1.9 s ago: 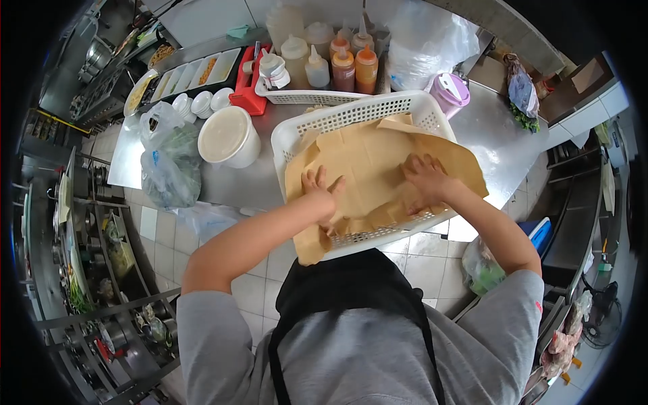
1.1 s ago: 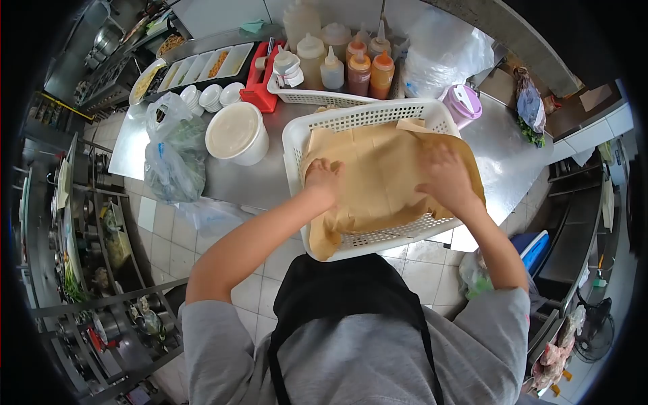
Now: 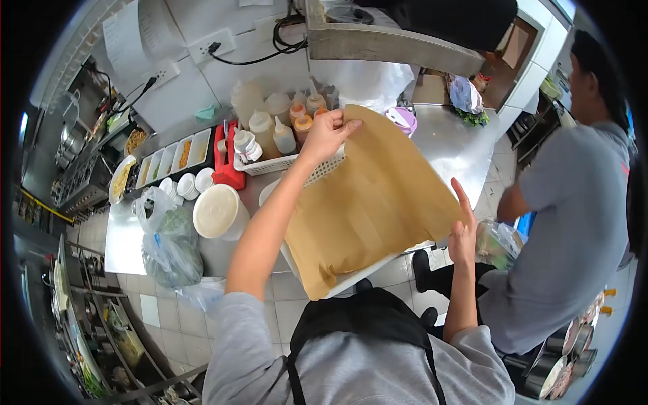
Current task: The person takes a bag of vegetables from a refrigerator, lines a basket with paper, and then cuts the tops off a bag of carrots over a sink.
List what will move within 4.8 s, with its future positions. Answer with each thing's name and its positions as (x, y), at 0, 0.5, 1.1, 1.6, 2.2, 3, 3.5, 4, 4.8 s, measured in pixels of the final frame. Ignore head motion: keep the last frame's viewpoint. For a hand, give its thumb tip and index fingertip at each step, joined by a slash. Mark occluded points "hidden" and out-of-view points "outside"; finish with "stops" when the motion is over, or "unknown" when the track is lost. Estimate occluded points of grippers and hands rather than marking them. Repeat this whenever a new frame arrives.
brown paper sheet: (364, 198) (373, 202) (363, 211) (360, 216) (359, 219) (315, 244) (299, 244) (310, 250) (316, 243)
left hand: (360, 120)/(362, 116) (370, 117)/(361, 103) (378, 147)/(377, 133) (379, 148)/(376, 144) (310, 174)/(293, 158) (244, 264)/(234, 251) (212, 266)/(203, 263) (237, 276)/(233, 274) (270, 233)/(252, 216)
right hand: (456, 221)/(456, 180) (462, 198)/(454, 197) (421, 189)/(434, 183) (444, 204)/(455, 212) (414, 198)/(415, 175) (271, 161)/(269, 159) (262, 153)/(267, 140) (284, 178)/(281, 175) (278, 165)/(269, 159)

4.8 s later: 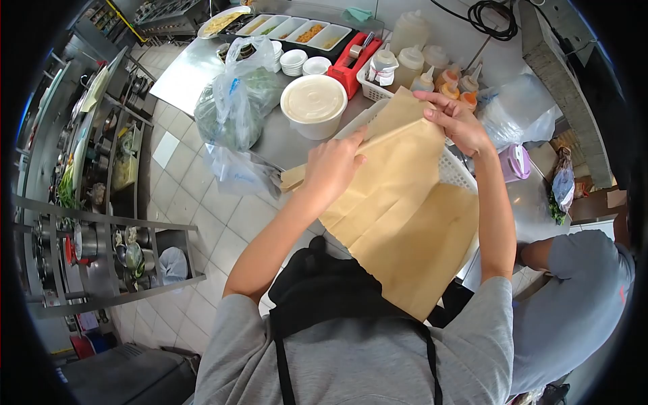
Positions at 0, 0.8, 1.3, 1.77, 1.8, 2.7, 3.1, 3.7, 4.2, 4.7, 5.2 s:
brown paper sheet: (401, 202) (385, 199) (399, 215) (395, 220) (395, 221) (390, 211) (407, 207) (423, 200) (421, 204) (414, 198) (419, 209)
white perforated plastic basket: (395, 205) (395, 205) (395, 205) (395, 205) (395, 205) (395, 205) (390, 203) (402, 200) (409, 204) stops
left hand: (368, 159)/(360, 130) (296, 183)/(287, 167) (361, 167)/(337, 136) (406, 156)/(386, 147) (402, 158)/(382, 150) (335, 153)/(327, 147) (356, 134)/(360, 123) (355, 145)/(377, 113) (347, 150)/(366, 125) (401, 176)/(430, 154) unknown
right hand: (425, 109)/(415, 96) (429, 118)/(422, 111) (430, 115)/(428, 118) (429, 113)/(427, 117) (428, 114)/(427, 118) (484, 184)/(493, 204) (468, 256)/(468, 267) (463, 267)/(491, 244) (466, 270)/(485, 247) (456, 264)/(473, 246) (455, 263)/(467, 248)

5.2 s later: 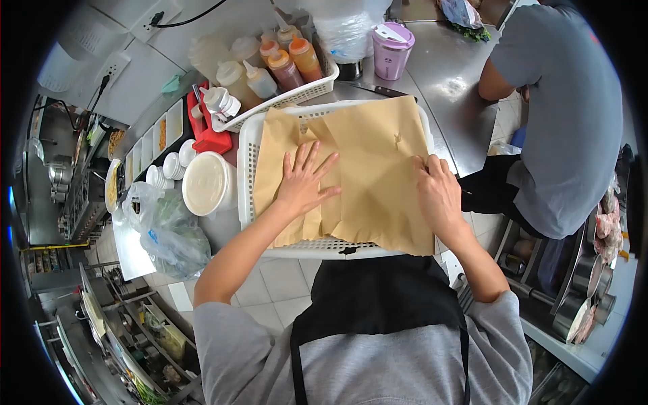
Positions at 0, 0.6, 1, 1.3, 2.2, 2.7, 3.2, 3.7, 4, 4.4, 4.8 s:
right hand: (425, 180)/(421, 157) (415, 141)/(418, 126) (418, 167)/(416, 138) (415, 163)/(418, 138) (358, 162)/(347, 150) (317, 183)/(311, 153) (362, 187)/(348, 154) (401, 200)/(398, 171) (399, 212)/(403, 191) (413, 183)/(403, 158) (409, 180)/(394, 145)

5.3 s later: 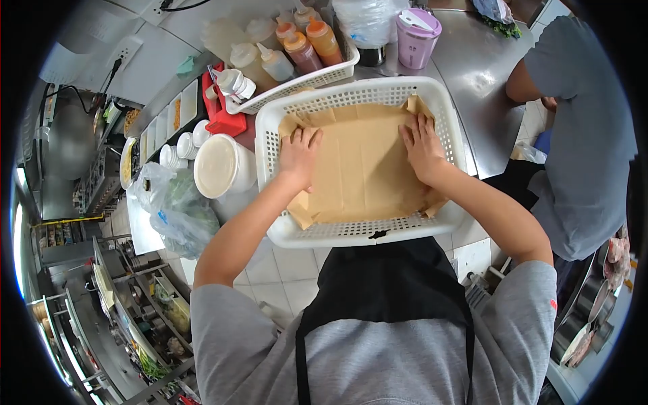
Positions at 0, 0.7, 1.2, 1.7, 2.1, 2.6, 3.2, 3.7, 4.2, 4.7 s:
left hand: (307, 191)/(317, 128) (286, 223)/(300, 213) (288, 219)/(289, 218) (316, 177)/(315, 168) (297, 197)/(309, 136) (315, 211)/(316, 144) (313, 164)/(304, 139) (313, 178)/(303, 138) (306, 215)/(306, 147) (305, 217)/(305, 149)
right hand: (424, 182)/(406, 124) (442, 201)/(435, 201) (443, 199)/(440, 195) (414, 189)/(423, 179) (428, 159)/(412, 125) (428, 183)/(408, 138) (417, 147)/(417, 133) (414, 158)/(415, 126) (430, 166)/(415, 129) (433, 193)/(418, 139)

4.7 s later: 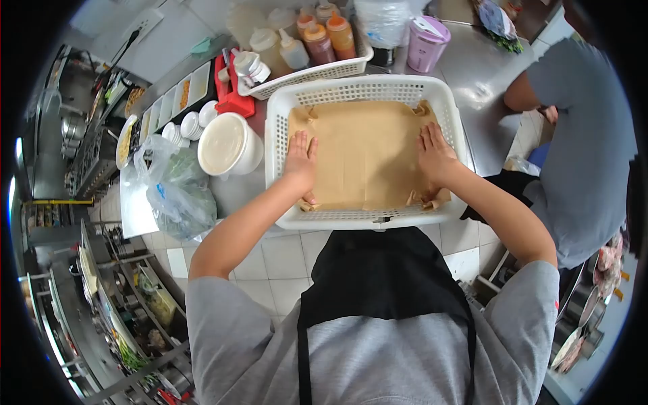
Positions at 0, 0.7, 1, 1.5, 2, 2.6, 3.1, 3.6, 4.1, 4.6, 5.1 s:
white perforated plastic basket: (364, 154) (364, 154) (364, 154) (364, 154) (364, 154) (364, 154) (364, 154) (364, 154) (364, 154) (364, 154) (377, 150)
right hand: (433, 187)/(422, 135) (409, 217)/(419, 202) (427, 236)/(415, 198) (401, 159)/(408, 122) (413, 167)/(411, 112) (422, 176)/(412, 112) (423, 175)/(412, 111) (423, 175)/(412, 111) (407, 190)/(395, 123) (414, 177)/(405, 116) (455, 156)/(474, 140)

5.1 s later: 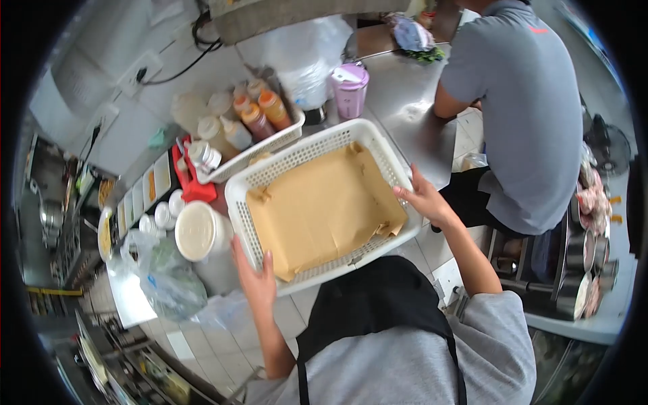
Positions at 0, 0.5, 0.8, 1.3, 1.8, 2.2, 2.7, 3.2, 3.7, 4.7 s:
brown paper sheet: (324, 211) (332, 221) (382, 242) (561, 273) (615, 213) (614, 163) (589, 130) (535, 129) (524, 108) (508, 52)
white perforated plastic basket: (324, 208) (333, 218) (383, 240) (562, 270) (615, 211) (613, 162) (589, 129) (534, 127) (524, 107) (508, 52)
left hand: (266, 251)/(243, 234) (261, 251)/(260, 241) (289, 268)/(301, 255) (498, 287)/(497, 272) (572, 231)/(566, 221) (577, 209)/(571, 195) (563, 197)/(559, 184) (546, 189)/(543, 184) (534, 139)/(531, 137) (501, 54)/(498, 53)
right hand: (394, 189)/(412, 166) (405, 225)/(402, 221) (453, 261)/(447, 253) (564, 333)/(561, 322) (614, 263)/(613, 253) (619, 205)/(616, 196) (596, 157)/(592, 152) (546, 147)/(544, 146) (537, 128)/(535, 129) (531, 67)/(532, 70)

